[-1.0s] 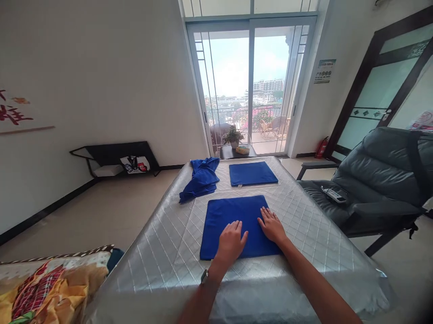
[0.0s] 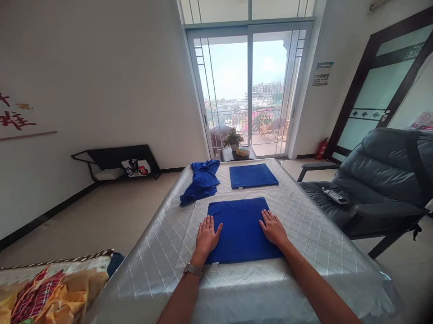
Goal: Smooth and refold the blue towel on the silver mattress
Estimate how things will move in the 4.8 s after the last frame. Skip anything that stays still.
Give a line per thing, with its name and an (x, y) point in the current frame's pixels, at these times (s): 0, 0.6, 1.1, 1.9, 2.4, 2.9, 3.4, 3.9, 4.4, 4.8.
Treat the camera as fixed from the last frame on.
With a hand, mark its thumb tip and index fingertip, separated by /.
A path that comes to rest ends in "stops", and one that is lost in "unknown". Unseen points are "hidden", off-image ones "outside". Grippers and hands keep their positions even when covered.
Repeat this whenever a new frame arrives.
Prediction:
left hand: (222, 225)/(212, 217) (219, 225)/(209, 217) (217, 224)/(209, 218) (264, 209)/(259, 202) (236, 209)/(231, 201) (214, 208)/(211, 202) (231, 220)/(229, 211) (248, 214)/(245, 205) (265, 206)/(262, 199) (249, 206)/(244, 200)
right hand: (260, 221)/(262, 211) (260, 212)/(261, 204) (258, 207)/(261, 200) (259, 208)/(260, 200) (258, 207)/(261, 199) (258, 207)/(261, 199) (258, 207)/(262, 199) (258, 207)/(261, 199) (262, 210)/(261, 200) (258, 207)/(261, 199)

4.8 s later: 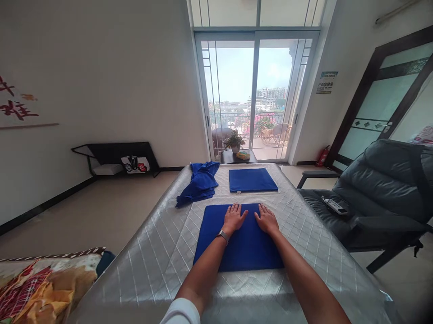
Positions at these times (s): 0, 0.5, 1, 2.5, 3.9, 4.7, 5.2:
left hand: (247, 212)/(242, 205) (219, 211)/(213, 205) (219, 212)/(214, 205) (258, 213)/(251, 205) (222, 212)/(215, 205) (229, 211)/(223, 204) (256, 233)/(251, 221)
right hand: (256, 213)/(260, 205) (256, 213)/(260, 205) (256, 211)/(258, 204) (257, 212)/(259, 204) (258, 211)/(260, 203) (259, 230)/(262, 219) (260, 231)/(262, 220)

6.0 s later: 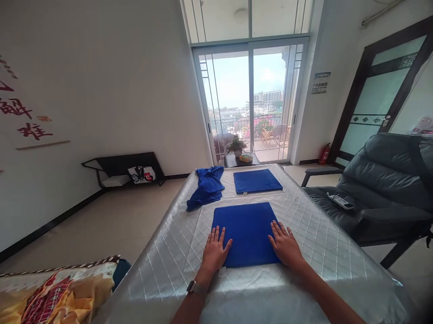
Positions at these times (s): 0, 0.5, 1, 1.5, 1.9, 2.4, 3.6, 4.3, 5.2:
left hand: (231, 240)/(224, 228) (220, 239)/(209, 231) (220, 243)/(210, 232) (271, 250)/(265, 234) (258, 263)/(257, 244) (244, 270)/(243, 254) (223, 258)/(222, 241) (223, 270)/(221, 267) (214, 268)/(220, 263)
right hand: (270, 237)/(270, 224) (271, 248)/(272, 234) (273, 248)/(273, 234) (272, 249)/(273, 235) (271, 249)/(272, 234) (271, 249)/(273, 234) (272, 249)/(271, 235) (286, 260)/(281, 260) (286, 246)/(280, 249)

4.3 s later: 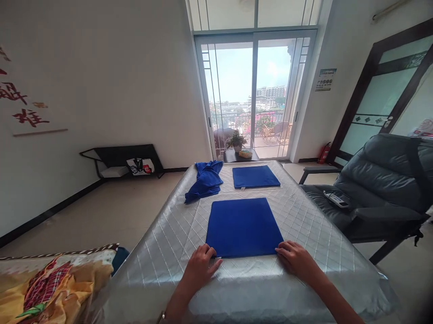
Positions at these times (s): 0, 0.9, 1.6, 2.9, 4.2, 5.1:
folded blue towel: (242, 226) (240, 223) (244, 223) (263, 221) (254, 176) (254, 176)
left hand: (218, 259)/(216, 257) (209, 257)/(216, 253) (205, 244)/(208, 238) (226, 184)/(225, 187) (235, 186)/(238, 185) (236, 189)/(239, 189)
right hand: (279, 251)/(274, 252) (279, 239)/(274, 241) (290, 236)/(283, 233) (291, 178)/(291, 180) (276, 183)/(275, 182) (277, 186)/(275, 186)

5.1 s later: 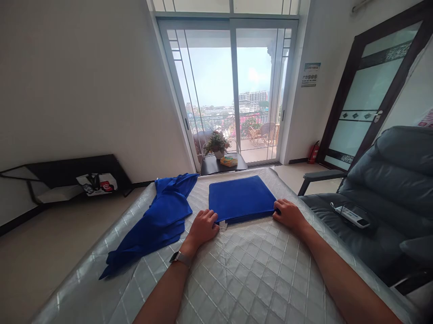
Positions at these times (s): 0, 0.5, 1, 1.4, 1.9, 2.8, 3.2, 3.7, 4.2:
left hand: (213, 224)/(217, 224) (219, 224)/(225, 220) (230, 221)/(233, 217) (230, 223)/(234, 223) (233, 223)/(236, 218) (231, 223)/(235, 211) (231, 223)/(234, 212) (205, 215)/(201, 210) (177, 216)/(177, 218)
right hand: (277, 212)/(275, 211) (276, 212)/(272, 210) (258, 218)/(251, 211) (258, 217)/(251, 215) (257, 216)/(253, 215) (258, 218)/(257, 204) stops

